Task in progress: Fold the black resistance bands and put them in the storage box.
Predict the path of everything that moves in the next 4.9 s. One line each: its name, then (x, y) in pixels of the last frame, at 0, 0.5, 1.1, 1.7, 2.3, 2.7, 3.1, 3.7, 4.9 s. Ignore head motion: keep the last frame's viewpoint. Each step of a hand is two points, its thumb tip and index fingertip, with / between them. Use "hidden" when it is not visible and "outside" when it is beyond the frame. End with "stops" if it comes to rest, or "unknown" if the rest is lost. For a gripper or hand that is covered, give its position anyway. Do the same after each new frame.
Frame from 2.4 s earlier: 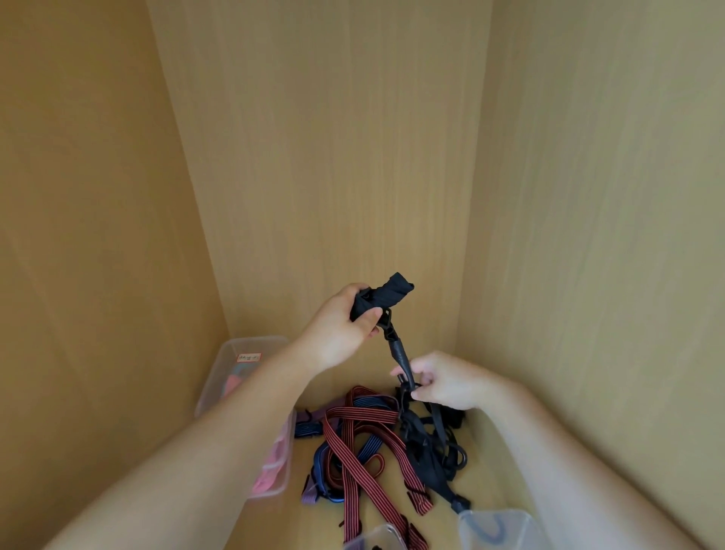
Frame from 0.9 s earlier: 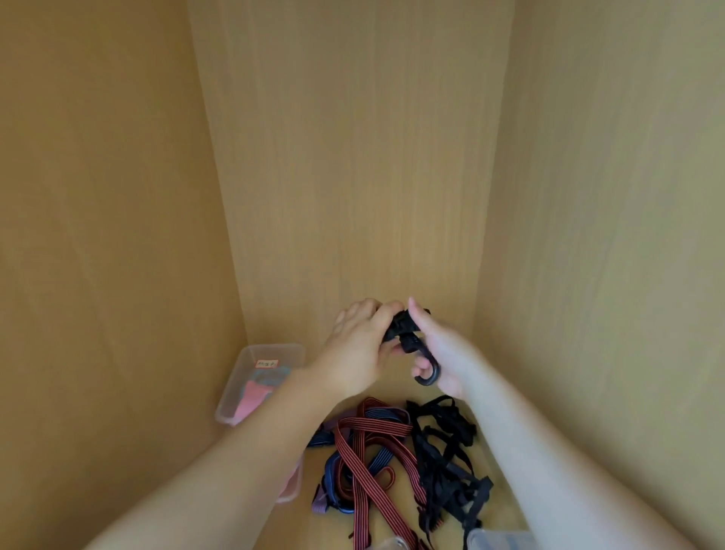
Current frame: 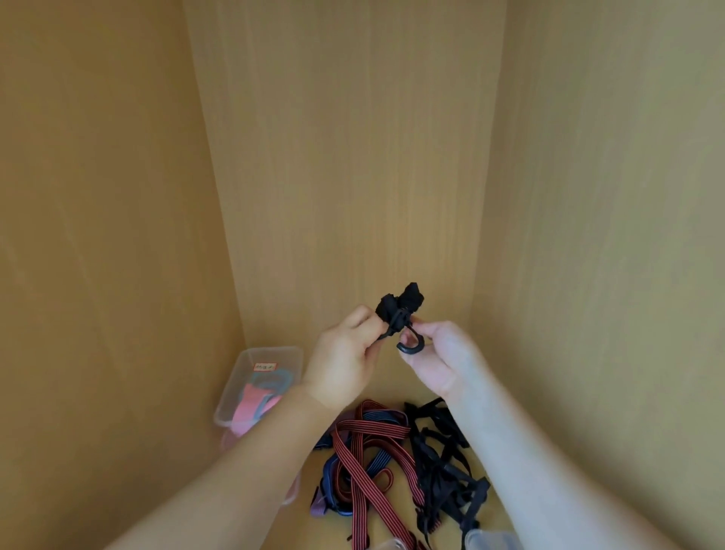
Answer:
black resistance band with hooks: (400, 311) (404, 308) (391, 318) (394, 330) (413, 393) outside outside outside outside
left hand: (378, 332)/(386, 329) (396, 344)/(400, 337) (394, 353)/(378, 328) (386, 363)/(387, 365) (404, 419)/(415, 407) outside outside outside outside
right hand: (406, 330)/(399, 315) (418, 331)/(407, 305) (402, 333)/(399, 322) (393, 356)/(396, 346) (427, 392)/(427, 373) outside/(413, 516) outside outside outside

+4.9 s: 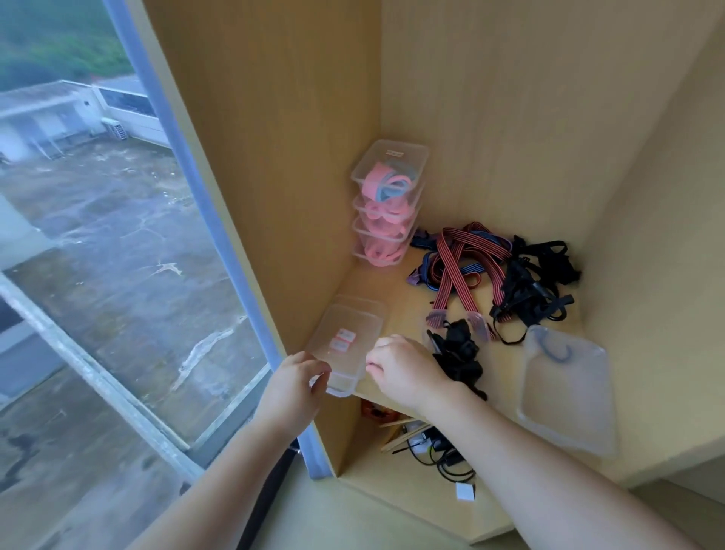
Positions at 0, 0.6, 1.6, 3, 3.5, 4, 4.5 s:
clear plastic lid: (343, 340) (316, 332) (434, 313) (456, 354) (452, 358) stops
left hand: (322, 376)/(332, 373) (297, 378)/(306, 381) (416, 359)/(420, 351) (423, 347)/(428, 320) (419, 355)/(428, 336) (423, 358)/(427, 345) (433, 358)/(432, 323)
right hand: (370, 357)/(371, 362) (350, 368)/(344, 358) (457, 347)/(460, 336) (496, 364)/(485, 340) (487, 365)/(480, 344) (499, 382)/(482, 335) (464, 342)/(483, 319)

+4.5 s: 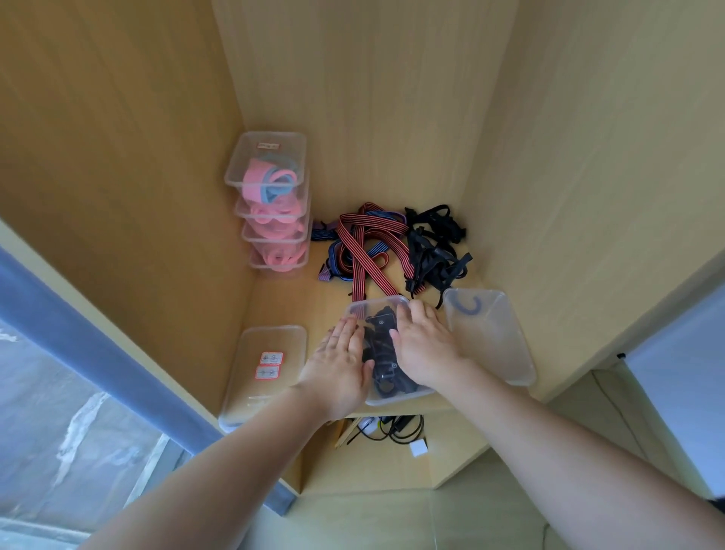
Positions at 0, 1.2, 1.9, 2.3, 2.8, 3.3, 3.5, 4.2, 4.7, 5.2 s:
black resistance band with hooks: (385, 363) (385, 363) (331, 313) (311, 303) (298, 300) stops
clear plastic storage box: (385, 355) (385, 355) (340, 310) (318, 300) (295, 299) stops
clear plastic lid: (385, 349) (383, 348) (342, 306) (319, 296) (295, 295) stops
empty clear plastic storage box: (489, 336) (489, 336) (489, 336) (489, 336) (489, 336) (489, 336) (488, 336) (489, 332) (473, 305) (392, 345)
left hand: (370, 353)/(358, 317) (358, 334)/(350, 299) (300, 323)/(296, 296) (285, 322)/(274, 298) (287, 320)/(283, 290) (342, 349)/(359, 329) (354, 357)/(370, 339) (377, 348)/(393, 328) (410, 336)/(437, 310) (344, 367)/(363, 370)
right hand: (393, 326)/(403, 298) (380, 329)/(387, 295) (355, 329)/(344, 294) (341, 307)/(318, 283) (328, 293)/(319, 276) (452, 369)/(468, 370) (490, 393)/(482, 399) (480, 372)/(483, 380) (476, 368)/(464, 370) (421, 347)/(424, 319)

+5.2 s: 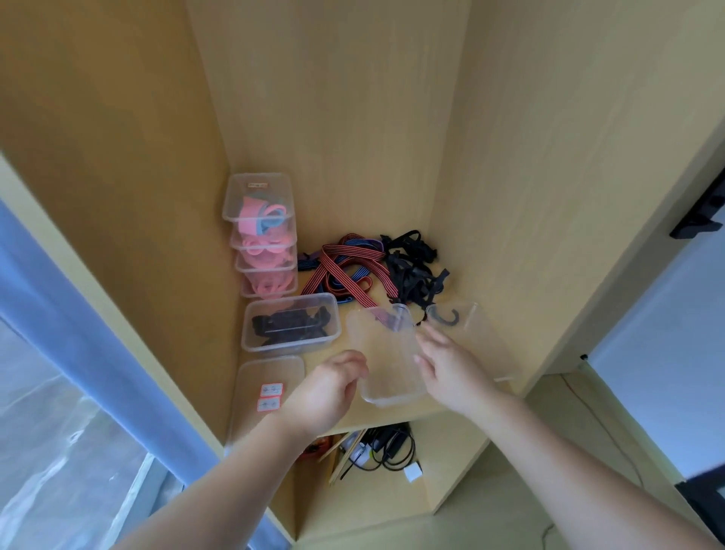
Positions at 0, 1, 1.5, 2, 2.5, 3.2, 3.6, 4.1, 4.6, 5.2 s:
black resistance band with hooks: (415, 281) (415, 281) (406, 269) (411, 227) (403, 206) (403, 192) (420, 147) (416, 99) (407, 88) (406, 88)
left hand: (346, 378)/(364, 379) (344, 312)/(361, 307) (347, 283)/(363, 280) (373, 217)/(375, 205) (369, 173)/(372, 167) (356, 149)/(355, 135) (360, 132)/(360, 126) (354, 42)/(358, 52) (364, 63)/(368, 72) (356, 77)/(359, 77)
right hand: (415, 351)/(413, 326) (404, 289)/(397, 271) (404, 273)/(407, 263) (404, 202)/(397, 183) (383, 154)/(372, 144) (370, 173)/(371, 179) (390, 110)/(376, 108) (394, 73)/(386, 76) (382, 30)/(379, 59) (375, 39)/(375, 68)

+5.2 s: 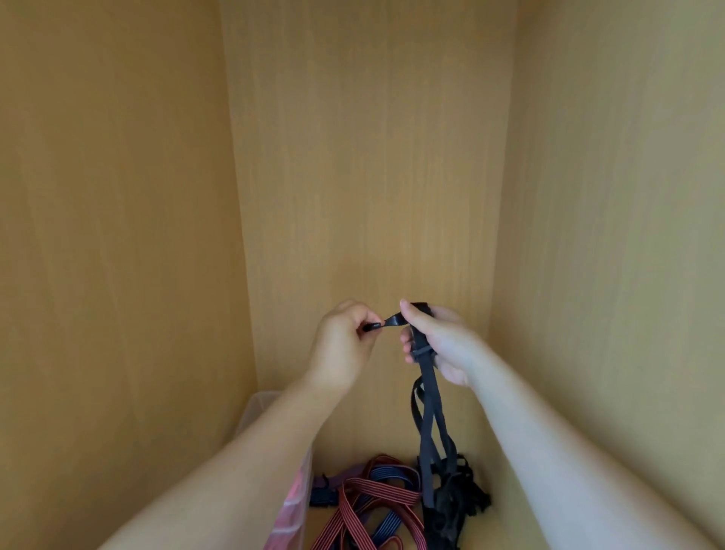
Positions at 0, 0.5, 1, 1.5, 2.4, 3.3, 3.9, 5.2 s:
black resistance band with hooks: (426, 369) (424, 372) (435, 372) (426, 388) (431, 385) (429, 406) (433, 414) (425, 399)
left hand: (379, 327)/(381, 330) (390, 327)/(391, 330) (393, 337)/(393, 334) (386, 361)/(384, 363) (383, 360)/(383, 365) (387, 405)/(381, 394) (389, 407)/(389, 412) (395, 403)/(409, 436)
right hand: (397, 300)/(398, 320) (404, 301)/(399, 323) (399, 326)/(404, 311) (399, 341)/(397, 354) (398, 345)/(386, 358) (390, 360)/(395, 374) (401, 375)/(406, 387) (403, 371)/(405, 395)

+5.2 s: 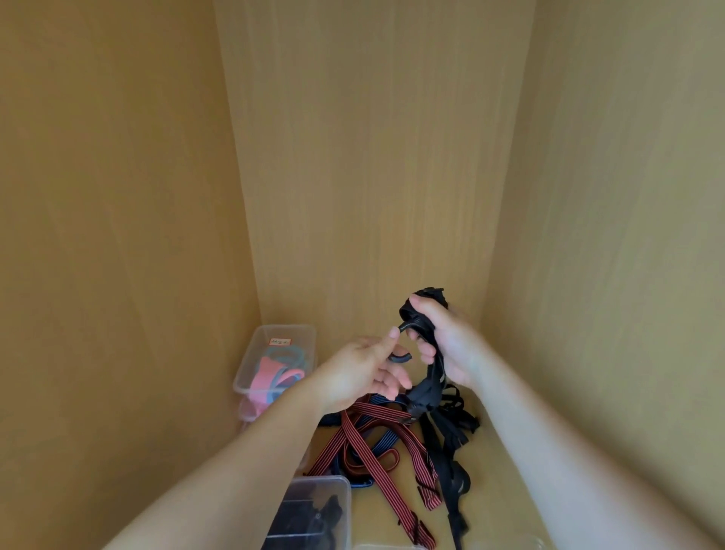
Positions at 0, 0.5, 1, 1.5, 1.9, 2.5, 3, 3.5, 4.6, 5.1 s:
black resistance band with hooks: (427, 323) (429, 327) (428, 336) (422, 325) (427, 317) (421, 320) (406, 323) (409, 328) (411, 326) (392, 336)
left hand: (398, 326)/(410, 357) (394, 349)/(404, 351) (405, 352)/(405, 340) (396, 338)/(388, 325) (393, 342)/(395, 333) (388, 332)/(393, 348) (374, 337)/(372, 341) (391, 351)/(383, 356) (397, 361)/(389, 348) (386, 372)/(373, 367)
right hand: (406, 298)/(408, 320) (404, 301)/(407, 324) (400, 311)/(405, 329) (403, 306)/(404, 319) (411, 301)/(408, 314) (400, 306)/(400, 317) (385, 307)/(380, 329) (385, 318)/(391, 329) (387, 328)/(389, 331) (380, 360)/(375, 346)

